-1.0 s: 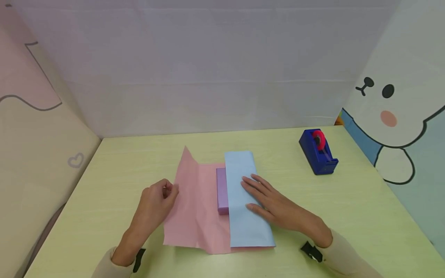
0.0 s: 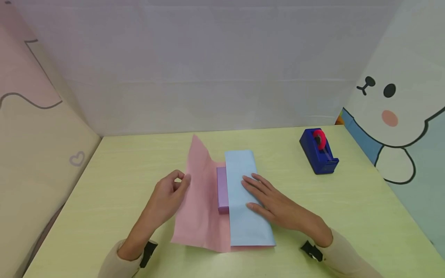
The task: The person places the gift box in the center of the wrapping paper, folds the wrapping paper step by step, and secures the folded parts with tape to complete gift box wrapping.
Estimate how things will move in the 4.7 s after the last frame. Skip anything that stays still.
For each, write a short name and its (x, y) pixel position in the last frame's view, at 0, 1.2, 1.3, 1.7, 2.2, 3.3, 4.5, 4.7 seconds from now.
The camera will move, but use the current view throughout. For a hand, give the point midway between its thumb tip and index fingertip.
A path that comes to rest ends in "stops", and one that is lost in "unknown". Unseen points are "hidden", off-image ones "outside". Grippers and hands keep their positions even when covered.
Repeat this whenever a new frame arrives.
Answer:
blue and pink wrapping paper: (221, 201) (239, 199) stops
left hand: (189, 181) (219, 180) (220, 180) (226, 181) (230, 185) (233, 198) (225, 197) (225, 199)

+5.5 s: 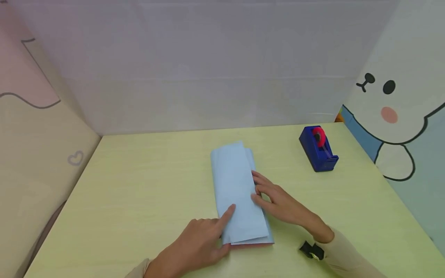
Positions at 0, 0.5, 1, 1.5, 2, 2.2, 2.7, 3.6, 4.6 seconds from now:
left hand: (232, 226) (230, 199) (230, 195) stops
right hand: (255, 200) (255, 200) (254, 199) (249, 192) (245, 192) (245, 192) (246, 191) (247, 191) (270, 176)

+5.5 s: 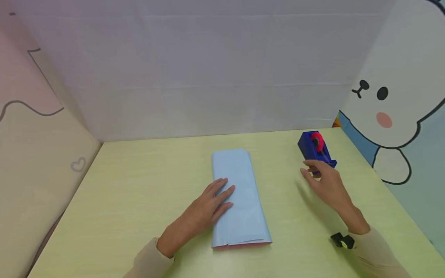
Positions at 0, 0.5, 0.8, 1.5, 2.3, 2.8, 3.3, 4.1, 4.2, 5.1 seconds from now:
right hand: (302, 167) (319, 162) (325, 161) (327, 159) (327, 158) (329, 162) (328, 164) (327, 169) stops

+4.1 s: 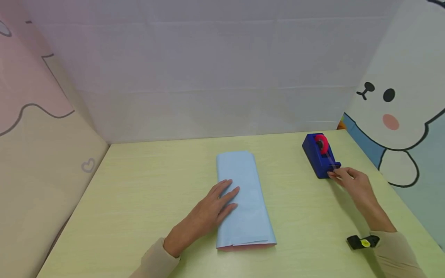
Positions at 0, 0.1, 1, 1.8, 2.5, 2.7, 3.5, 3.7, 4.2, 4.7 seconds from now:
piece of clear tape: hidden hidden hidden hidden (316, 175) (309, 175) (283, 180) (279, 181) (268, 184) (256, 185)

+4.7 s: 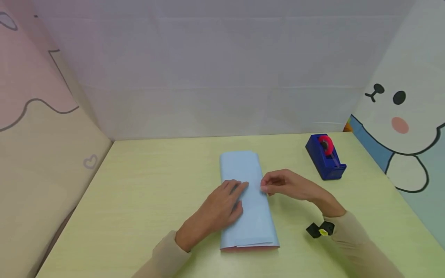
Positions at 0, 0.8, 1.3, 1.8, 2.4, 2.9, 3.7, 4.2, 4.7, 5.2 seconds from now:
left hand: (243, 193) (249, 194) (249, 194) (250, 195) (248, 194) (248, 194) (243, 194) (241, 196) (239, 197) (237, 200)
right hand: (263, 190) (263, 189) (266, 190) (270, 190) (262, 189) (266, 192) (263, 187) (257, 195) (256, 197) (255, 198)

